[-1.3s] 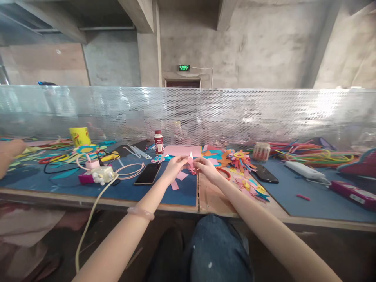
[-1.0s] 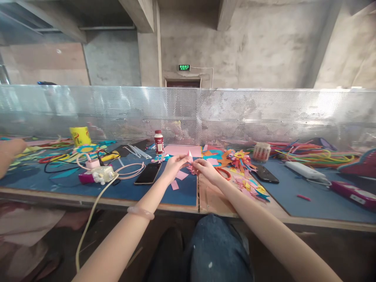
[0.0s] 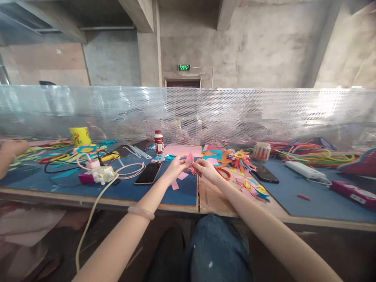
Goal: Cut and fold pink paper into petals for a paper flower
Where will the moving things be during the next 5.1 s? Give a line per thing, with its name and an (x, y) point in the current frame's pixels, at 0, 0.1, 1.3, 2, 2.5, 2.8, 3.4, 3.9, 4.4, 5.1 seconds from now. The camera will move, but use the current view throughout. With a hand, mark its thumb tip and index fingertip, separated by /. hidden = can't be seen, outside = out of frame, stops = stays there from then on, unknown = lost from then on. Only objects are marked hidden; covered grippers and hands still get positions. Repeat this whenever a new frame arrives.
left hand: (192, 162)/(190, 158) (193, 163)/(192, 161) (191, 162)/(190, 162) (193, 164)/(186, 159) (194, 164)/(188, 159) (193, 163)/(188, 158) (192, 159)/(195, 168) (193, 162)/(194, 168) (191, 162)/(192, 166) (190, 161)/(190, 167)

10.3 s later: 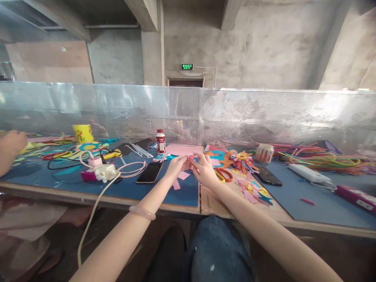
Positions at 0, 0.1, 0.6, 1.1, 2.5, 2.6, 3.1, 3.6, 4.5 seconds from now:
left hand: (190, 156)/(191, 159) (190, 156)/(191, 159) (190, 157)/(192, 160) (193, 160)/(195, 161) (195, 161)/(195, 161) (195, 162)/(196, 161) (196, 166)/(196, 164) stops
right hand: (195, 167)/(188, 161) (196, 167)/(188, 161) (198, 166)/(190, 163) (199, 160)/(196, 159) (198, 161)/(196, 163) (198, 161)/(196, 162) (195, 162)/(194, 163) stops

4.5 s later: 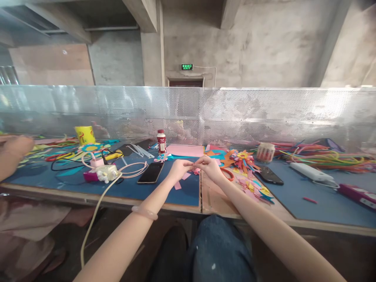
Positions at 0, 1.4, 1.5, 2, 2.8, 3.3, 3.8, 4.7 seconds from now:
left hand: (196, 167)/(197, 167) (196, 164)/(194, 162) (196, 164)/(194, 161) (194, 162)/(192, 162) (195, 162)/(194, 163) (195, 162)/(194, 164) (194, 160)/(194, 160) (191, 159)/(191, 163)

